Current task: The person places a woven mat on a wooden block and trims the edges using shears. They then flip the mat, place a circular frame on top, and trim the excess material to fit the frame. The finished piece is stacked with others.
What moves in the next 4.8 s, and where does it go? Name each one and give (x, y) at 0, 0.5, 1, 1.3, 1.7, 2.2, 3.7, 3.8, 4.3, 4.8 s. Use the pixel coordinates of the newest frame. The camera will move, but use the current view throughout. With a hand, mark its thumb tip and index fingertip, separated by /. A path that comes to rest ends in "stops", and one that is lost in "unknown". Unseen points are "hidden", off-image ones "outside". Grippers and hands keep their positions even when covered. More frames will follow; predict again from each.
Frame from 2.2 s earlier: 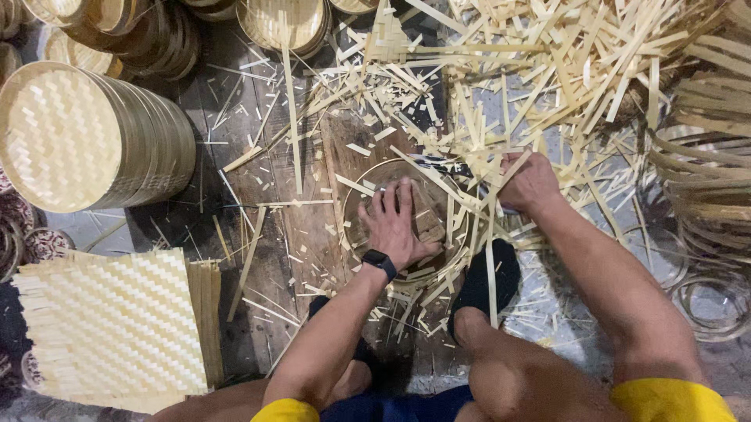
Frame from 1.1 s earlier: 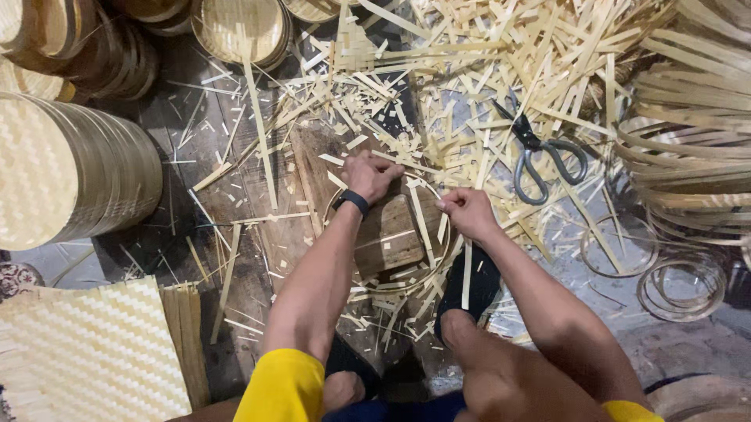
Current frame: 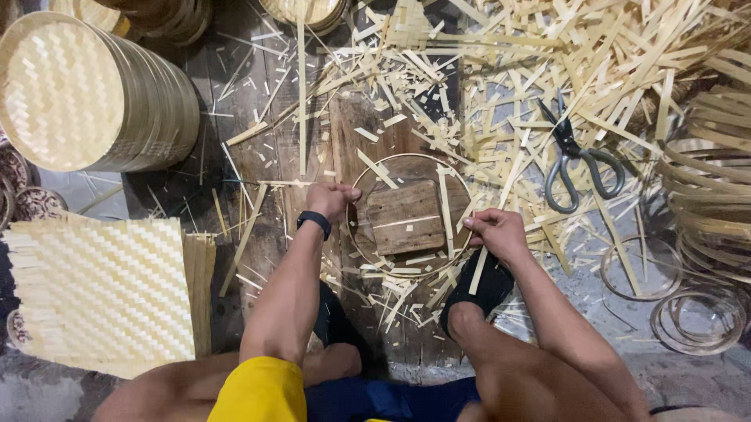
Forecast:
round wooden block with handle: (407, 215) (417, 185) (418, 182) (417, 176) (435, 164) (449, 183) (442, 174) (434, 170) (445, 167) (445, 167)
round woven bamboo tray: (410, 215) (418, 185) (420, 182) (418, 178) (396, 166) (416, 151) (313, 154) (324, 159) (386, 178) (392, 178)
left hand: (358, 193)/(352, 192) (369, 220)/(363, 217) (385, 233)/(380, 233) (385, 230)/(378, 228) (390, 214)/(375, 201) (394, 190)/(392, 164) (216, 133)/(242, 137) (228, 135)/(248, 136) (316, 148)/(322, 145) (324, 178)/(318, 171)
right hand: (466, 221)/(469, 222) (471, 207)/(474, 213) (470, 212)/(477, 215) (468, 208)/(477, 210) (415, 203)/(484, 137) (437, 212)/(499, 163) (481, 188)/(450, 179) (470, 193)/(442, 188) (458, 202)/(458, 194) (454, 211)/(457, 212)

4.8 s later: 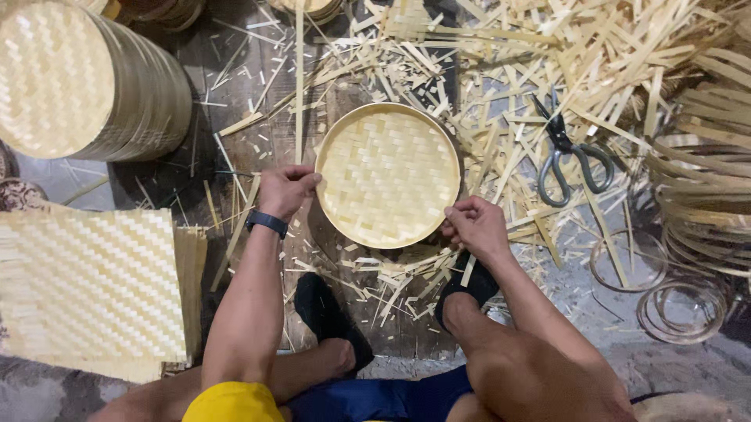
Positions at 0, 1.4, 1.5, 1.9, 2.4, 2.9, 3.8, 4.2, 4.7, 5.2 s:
round woven bamboo tray: (387, 176) outside outside outside (0, 96) (4, 101) (4, 101) (27, 90) (47, 88) (76, 86)
left hand: (318, 175)/(311, 168) (59, 149)/(64, 142) (66, 151)/(70, 142) (87, 159)/(85, 146) (78, 163)/(67, 156) (175, 305)/(151, 300) outside outside outside outside
right hand: (448, 209)/(451, 211) (559, 121)/(548, 130) (557, 141)/(550, 149) (528, 195)/(523, 197) (506, 190)/(498, 191) (430, 225)/(426, 240) (337, 179)/(339, 151) (63, 50)/(63, 5) (64, 28)/(53, 5) (62, 34)/outside

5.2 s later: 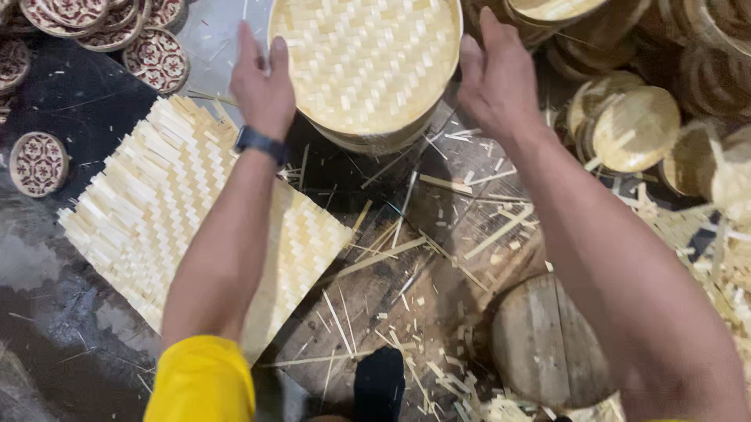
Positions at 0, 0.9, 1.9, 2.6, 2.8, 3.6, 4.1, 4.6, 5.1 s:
square woven bamboo mat: (199, 229) (548, 380) (564, 331) (567, 337) stops
circular bamboo hoop frame: hidden hidden hidden outside outside outside outside outside (581, 351)
left hand: (283, 42)/(246, 15) outside (493, 290)/(474, 280) (589, 354)/(574, 321) outside/(744, 415) (630, 374)/(616, 396) (586, 358)/(586, 381) (564, 334)/(566, 349) (517, 304)/(516, 291)
right hand: (473, 46)/(491, 9) outside (654, 411)/(662, 410) outside outside outside outside outside (649, 396)/(659, 392)

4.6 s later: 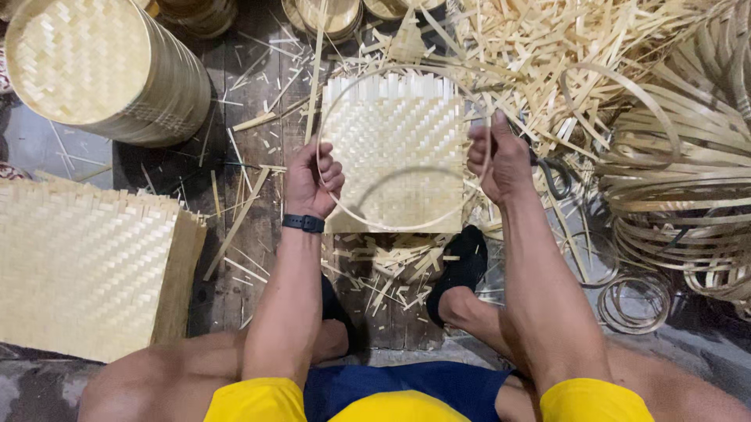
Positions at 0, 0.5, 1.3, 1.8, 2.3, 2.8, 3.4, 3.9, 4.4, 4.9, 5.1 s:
square woven bamboo mat: (392, 154) (392, 154) (392, 154) (392, 154) (392, 154) (395, 144) (396, 150) (400, 167) (394, 172) (398, 175) (395, 178)
circular bamboo hoop frame: (404, 148) (393, 160) (391, 161) (391, 161) (387, 167) (399, 162) (394, 166) (399, 172) stops
left hand: (311, 138)/(323, 146) (332, 158)/(327, 151) (334, 168)/(327, 161) (333, 169)/(327, 163) (332, 171)/(325, 165) (389, 97)/(386, 96) (392, 98)/(393, 95) (404, 97)/(391, 111) (403, 100)/(383, 112) (355, 118)/(354, 125) (352, 115)/(351, 142)
right hand: (496, 114)/(482, 138) (449, 150)/(455, 144) (450, 147)/(454, 144) (447, 152)/(453, 149) (441, 152)/(450, 144) (384, 208)/(374, 166) (374, 199)/(377, 172) (424, 99)/(424, 100) (438, 107)/(435, 129) (364, 93)/(378, 109) (356, 96)/(380, 115)

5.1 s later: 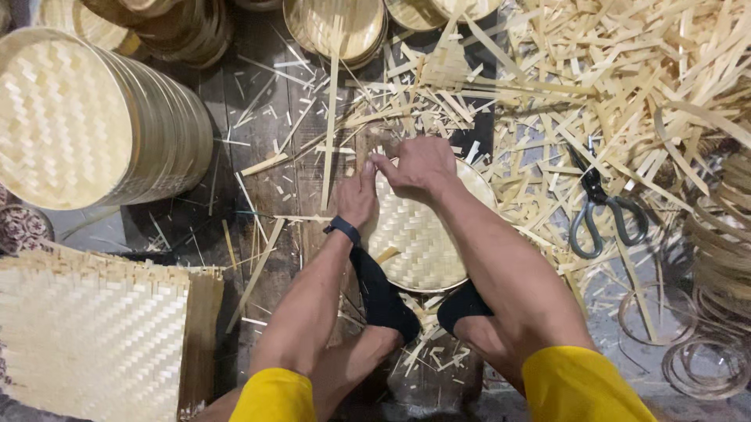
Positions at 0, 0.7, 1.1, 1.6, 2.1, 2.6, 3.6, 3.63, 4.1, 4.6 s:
black metal shears: (597, 198) (597, 198) (597, 198) (597, 198) (597, 198) (589, 202) (531, 239) (531, 235) (529, 231) (516, 221)
round wooden block with handle: hidden hidden hidden (426, 229) (434, 244) (433, 238) (446, 246) (446, 246) (448, 250) (444, 244)
square woven bamboo mat: (422, 229) (426, 213) (418, 225) (429, 230) (431, 240) (431, 236) (447, 245) (447, 245) (449, 249) (443, 243)
circular bamboo hoop frame: (427, 224) (426, 213) (418, 227) (425, 235) (431, 247) (431, 247) (446, 251) (446, 251) (450, 255) (446, 248)
left hand: (369, 164)/(370, 187) (310, 211)/(313, 217) (341, 205)/(344, 200) (331, 209)/(340, 195) (465, 275)/(432, 201) (454, 273)/(447, 206) (466, 281)/(448, 209) (466, 281)/(448, 208) (459, 289)/(460, 215) (483, 248)/(416, 209)
right hand: (372, 158)/(403, 171) (625, 327)/(647, 298) (484, 245)/(499, 231) (532, 220)/(503, 214) (563, 244)/(598, 231) (584, 244)/(615, 227) (527, 255)/(554, 247) (524, 251)/(554, 244) (527, 249)/(559, 236) (528, 237)/(555, 234)

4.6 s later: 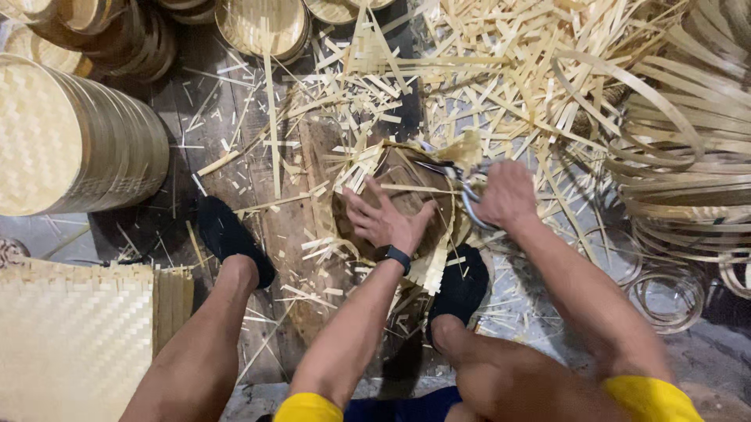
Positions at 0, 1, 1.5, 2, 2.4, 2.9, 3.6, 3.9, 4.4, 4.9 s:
black metal shears: (462, 177) (469, 178) (472, 179) (464, 182) (466, 183) (466, 180) (465, 183) (439, 176) (449, 182) (456, 188)
round wooden block with handle: (395, 204) (390, 212) (388, 211) (387, 215) (391, 215) (391, 213) (382, 214) stops
square woven bamboo mat: (395, 204) (390, 211) (388, 211) (387, 215) (390, 214) (390, 213) (381, 213) stops
circular bamboo hoop frame: (395, 206) (390, 213) (388, 213) (387, 216) (391, 216) (391, 214) (383, 215) stops
left hand: (433, 204)/(365, 174) (422, 236)/(389, 170) (416, 234)/(378, 165) (400, 252)/(402, 174) (425, 224)/(364, 176) (424, 228)/(369, 174) (412, 236)/(377, 173) (418, 217)/(369, 174) (411, 241)/(391, 178) (411, 244)/(380, 176)
right hand: (474, 189)/(499, 183) (497, 186)/(501, 183) (476, 190)/(495, 185) (471, 192)/(492, 182) (473, 204)/(491, 188) (472, 200)/(484, 189) (468, 190)/(488, 188) (459, 191)/(467, 167) (458, 189)/(466, 181) (462, 191)/(473, 189)

